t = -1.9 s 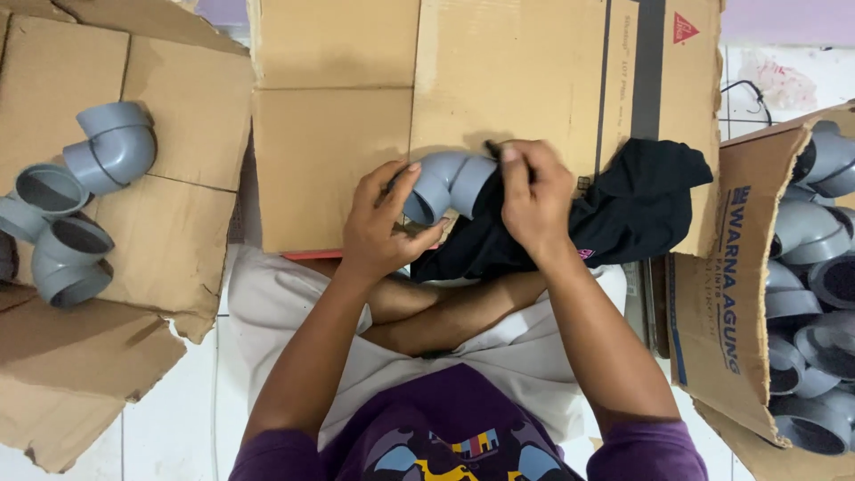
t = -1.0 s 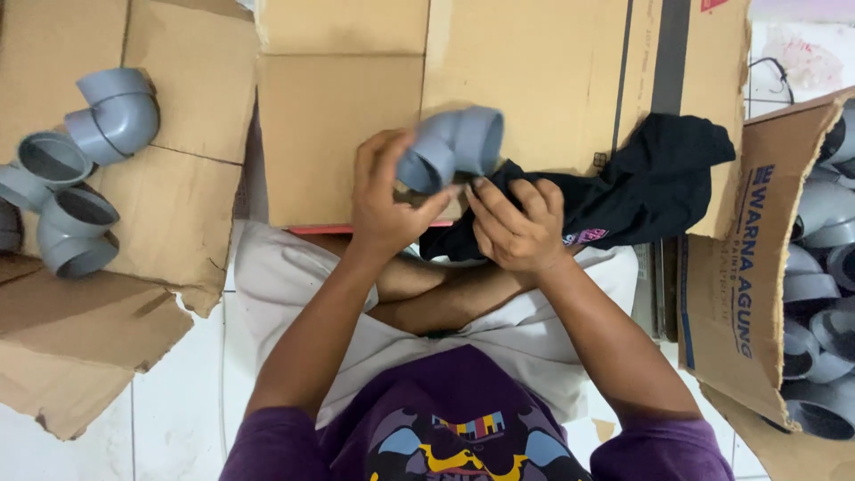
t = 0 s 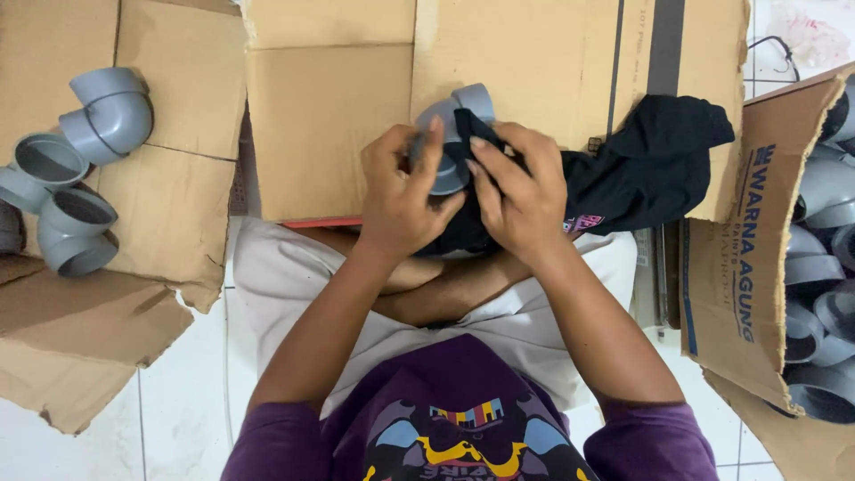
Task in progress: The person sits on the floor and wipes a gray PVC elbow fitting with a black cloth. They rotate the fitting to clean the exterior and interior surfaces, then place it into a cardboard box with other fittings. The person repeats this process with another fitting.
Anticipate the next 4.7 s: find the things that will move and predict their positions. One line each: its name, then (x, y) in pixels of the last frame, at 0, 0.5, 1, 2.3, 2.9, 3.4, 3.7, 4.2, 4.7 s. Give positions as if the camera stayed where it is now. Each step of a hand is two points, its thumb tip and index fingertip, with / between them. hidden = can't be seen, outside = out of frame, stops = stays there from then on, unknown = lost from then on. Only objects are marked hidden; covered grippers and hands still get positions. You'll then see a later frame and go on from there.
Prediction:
gray PVC elbow fitting: (448, 131) (428, 160) (416, 153) (418, 148) (416, 163) (417, 167) (423, 172) (402, 164) (389, 163)
black cloth: (615, 176) (606, 172) (602, 172) (588, 171) (594, 179) (593, 180) (589, 177) (589, 180) (572, 187)
left hand: (468, 174)/(439, 120) (464, 209)/(450, 153) (453, 212)/(424, 157) (444, 184)/(440, 158) (435, 191)/(433, 141) (437, 207)/(426, 149) (432, 191)/(422, 152) (404, 200)/(392, 135) (409, 224)/(376, 97)
right hand: (474, 154)/(473, 139) (462, 161)/(473, 140) (493, 206)/(474, 178) (467, 213)/(449, 183) (477, 198)/(452, 196) (466, 205)/(449, 189) (467, 197)/(449, 189) (460, 188)/(443, 181) (446, 181)/(419, 181)

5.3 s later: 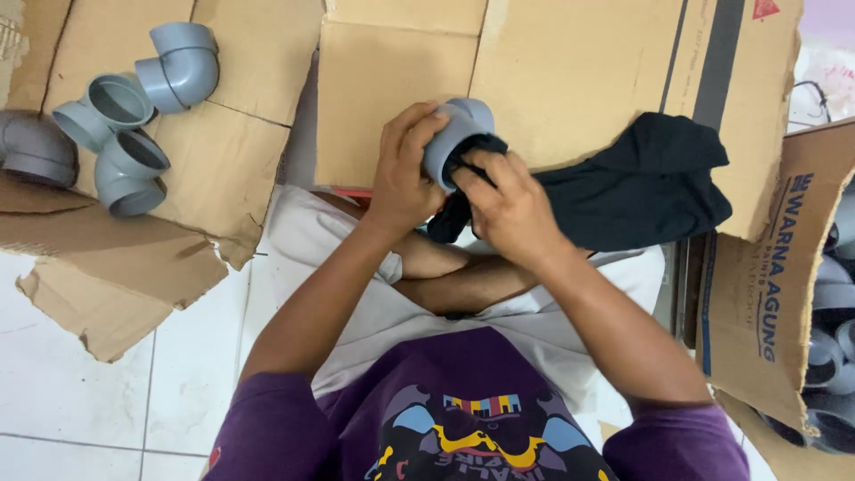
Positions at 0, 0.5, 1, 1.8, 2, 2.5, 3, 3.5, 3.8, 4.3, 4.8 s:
gray PVC elbow fitting: (457, 136) (451, 135) (450, 139) (432, 148) (438, 148) (454, 140) (436, 132) (437, 119) (442, 124) (447, 121) (439, 143)
black cloth: (615, 190) (614, 189) (617, 189) (615, 187) (618, 186) (607, 197) (595, 193) (591, 191) (594, 192) (599, 193) (604, 189)
left hand: (451, 153)/(442, 115) (443, 177)/(449, 129) (455, 179)/(456, 121) (459, 182)/(440, 124) (441, 168)/(445, 129) (453, 166)/(452, 129) (438, 166)/(417, 126) (441, 163)/(428, 123) (445, 178)/(441, 123) (441, 161)/(451, 131) (449, 177)/(432, 105)
right hand: (471, 184)/(453, 172) (485, 190)/(460, 173) (490, 185)/(465, 172) (485, 182)/(462, 180) (502, 165)/(484, 166) (461, 176)/(468, 155) (460, 201)/(466, 179) (464, 174)/(477, 177) (476, 186)/(465, 175) (454, 195)/(452, 167) (484, 170)/(473, 176)

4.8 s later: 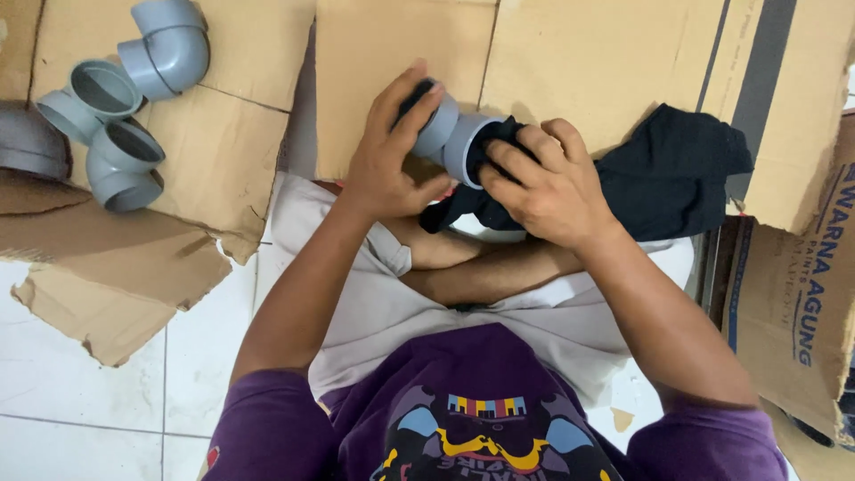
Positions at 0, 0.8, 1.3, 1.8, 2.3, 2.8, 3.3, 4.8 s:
gray PVC elbow fitting: (449, 132) (459, 143) (471, 127) (452, 128) (464, 131) (450, 134) (464, 138) (547, 90)
black cloth: (635, 184) (632, 188) (627, 190) (629, 191) (644, 190) (633, 193) (626, 189) (658, 136)
left hand: (460, 168)/(441, 90) (462, 175)/(461, 142) (457, 169)/(455, 134) (452, 161)/(433, 86) (462, 183)/(443, 96) (469, 184)/(427, 90) (458, 162)/(448, 93) (538, 126)/(506, 78)
right hand: (499, 163)/(486, 169) (493, 178)/(485, 173) (478, 169)/(478, 151) (482, 176)/(468, 167) (502, 178)/(492, 174) (493, 167)/(479, 171) (511, 169)/(482, 164) (545, 168)/(613, 42)

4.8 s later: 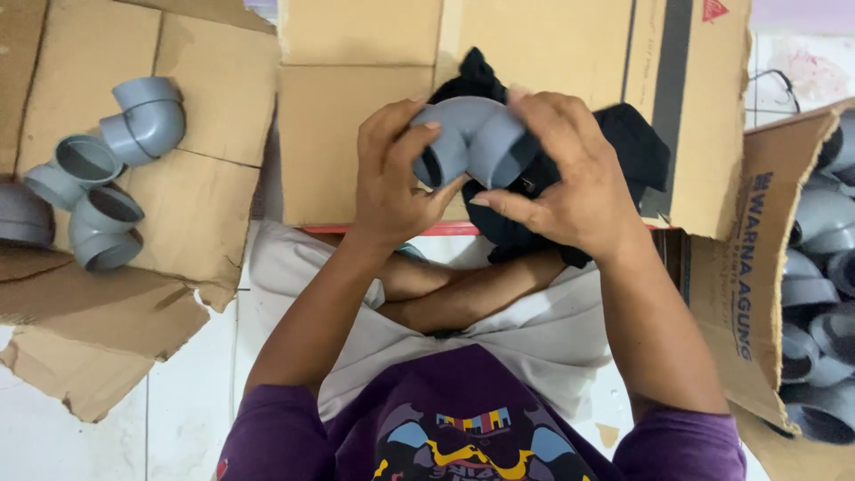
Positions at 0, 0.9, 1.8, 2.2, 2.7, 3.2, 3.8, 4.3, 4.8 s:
gray PVC elbow fitting: (470, 136) (802, 256) (854, 263) outside hidden hidden hidden hidden hidden
gray PVC elbow fitting: (146, 122) (146, 122) (146, 122) (146, 122) (146, 122) (146, 122) (146, 122) (171, 114) (190, 151)
left hand: (472, 165)/(434, 129) (750, 297)/(795, 235) (809, 298)/(851, 252) (812, 313)/outside (746, 309)/(843, 229) (432, 276)/(438, 184) (180, 195)/(145, 82) (186, 209)/(188, 154) (188, 201)/(177, 146)
right hand: (477, 201)/(513, 97) (769, 302)/outside (838, 319)/outside outside (792, 301)/outside (490, 243)/(488, 155) (251, 153)/(205, 64) (220, 149)/(197, 97) (228, 180)/(201, 130)

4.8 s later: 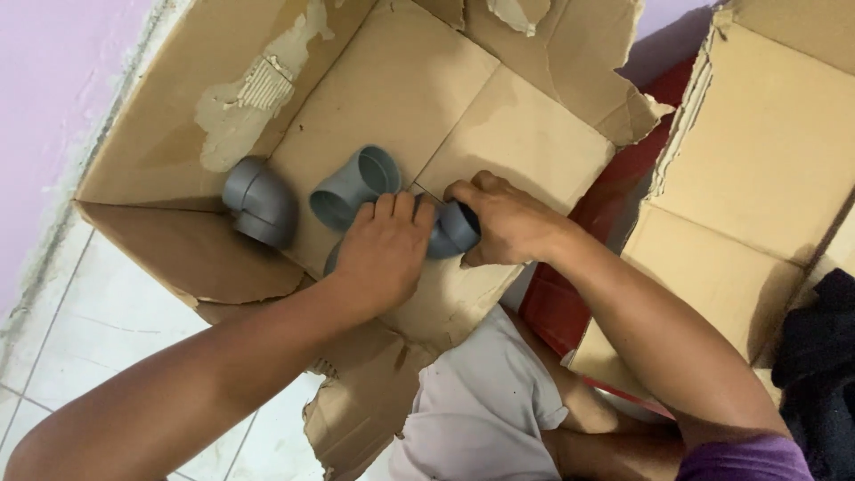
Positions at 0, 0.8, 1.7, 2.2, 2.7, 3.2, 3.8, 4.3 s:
black cloth: (820, 367) (820, 367) (848, 361) outside outside outside outside outside
gray PVC elbow fitting: (445, 227) (613, 305) (781, 377) (778, 367) (773, 367) (771, 368) stops
left hand: (405, 264)/(420, 205) (586, 386)/(581, 228) (756, 401)/(769, 335) (754, 397)/(751, 339) (748, 391)/(748, 338) (749, 393)/(749, 344) (741, 387)/(751, 353) (745, 389)/(740, 350)
right hand: (464, 267)/(449, 197) (628, 345)/(639, 284) (840, 331)/outside outside (795, 398)/(833, 350) (771, 404)/(783, 373) (780, 415)/(788, 377) (746, 400)/(772, 388)

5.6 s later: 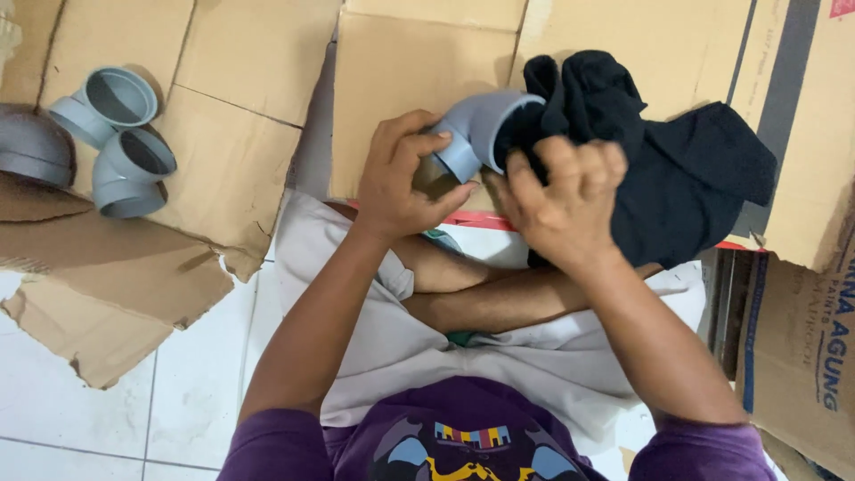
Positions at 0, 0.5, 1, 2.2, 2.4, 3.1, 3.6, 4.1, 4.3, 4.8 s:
black cloth: (641, 160) (643, 161) (634, 177) (648, 186) (647, 186) (647, 190) (649, 194) (632, 190) (645, 190) (638, 191)
gray PVC elbow fitting: (484, 131) (470, 154) (460, 151) (462, 141) (463, 140) (475, 138) (480, 141) (479, 136) (479, 146) (470, 139)
left hand: (475, 181)/(446, 140) (472, 199)/(421, 99) (457, 193)/(451, 104) (472, 168)/(457, 99) (476, 173)/(460, 93) (484, 185)/(473, 120) (486, 187)/(482, 122) (491, 181)/(481, 123) (489, 186)/(491, 120) (499, 178)/(488, 119)
right hand: (500, 177)/(512, 167) (519, 169)/(522, 184) (510, 177)/(486, 174) (486, 191)/(477, 160) (494, 181)/(478, 173) (505, 192)/(491, 171) (494, 214)/(489, 188) (483, 214)/(477, 195) (505, 204)/(503, 190) (493, 215)/(484, 184)

